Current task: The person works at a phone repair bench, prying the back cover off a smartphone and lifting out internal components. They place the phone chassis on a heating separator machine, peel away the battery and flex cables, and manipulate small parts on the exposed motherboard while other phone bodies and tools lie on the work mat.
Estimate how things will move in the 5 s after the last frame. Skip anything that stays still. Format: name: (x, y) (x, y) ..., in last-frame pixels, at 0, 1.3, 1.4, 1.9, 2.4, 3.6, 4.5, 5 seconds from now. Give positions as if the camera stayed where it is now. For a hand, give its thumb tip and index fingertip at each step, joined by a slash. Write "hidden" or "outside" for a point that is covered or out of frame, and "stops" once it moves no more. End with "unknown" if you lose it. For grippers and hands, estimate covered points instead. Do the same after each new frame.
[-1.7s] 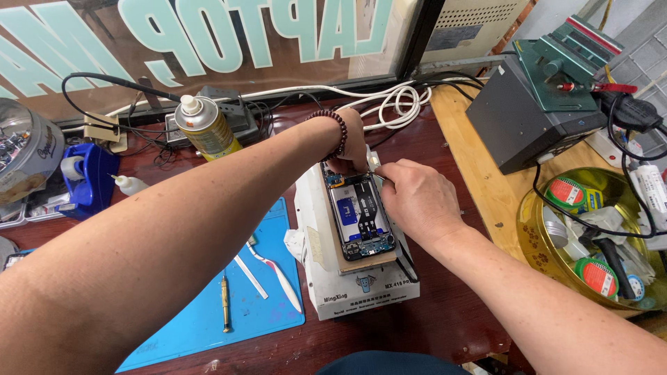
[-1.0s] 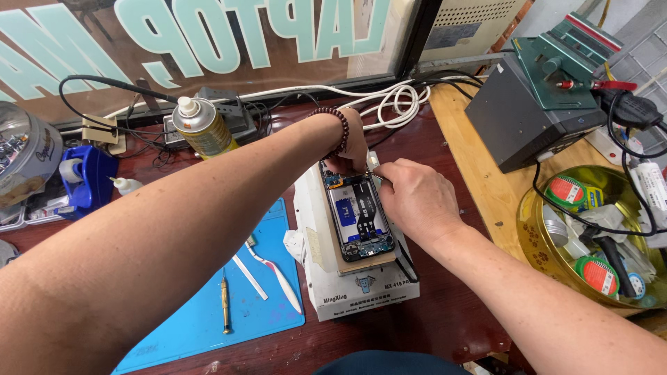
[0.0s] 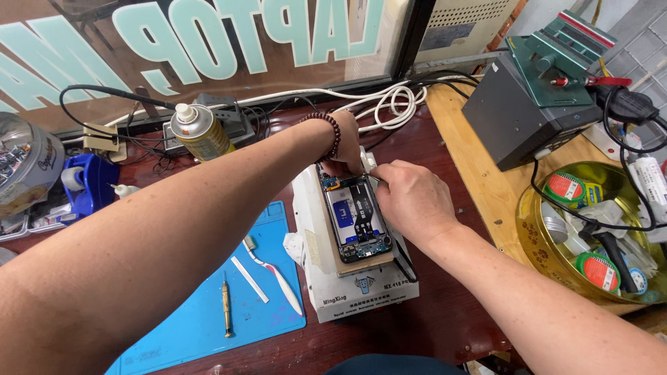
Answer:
thin white antenna cable: (375, 178) (388, 180) (390, 185) (376, 218) (379, 216) (374, 216) (362, 214) (366, 215)
left hand: (360, 175)/(345, 172) (353, 172)/(339, 165) (352, 167)/(345, 158) (349, 229)/(342, 221) (355, 237)/(349, 226) (343, 232)/(345, 222) (358, 225)/(347, 227) (357, 235)/(348, 231)
right hand: (383, 184)/(375, 178) (397, 187)/(389, 177) (399, 197)/(390, 185) (382, 226)/(374, 217) (378, 232)/(375, 219) (395, 214)/(376, 208) (381, 217)/(364, 212) (381, 220)/(365, 216)

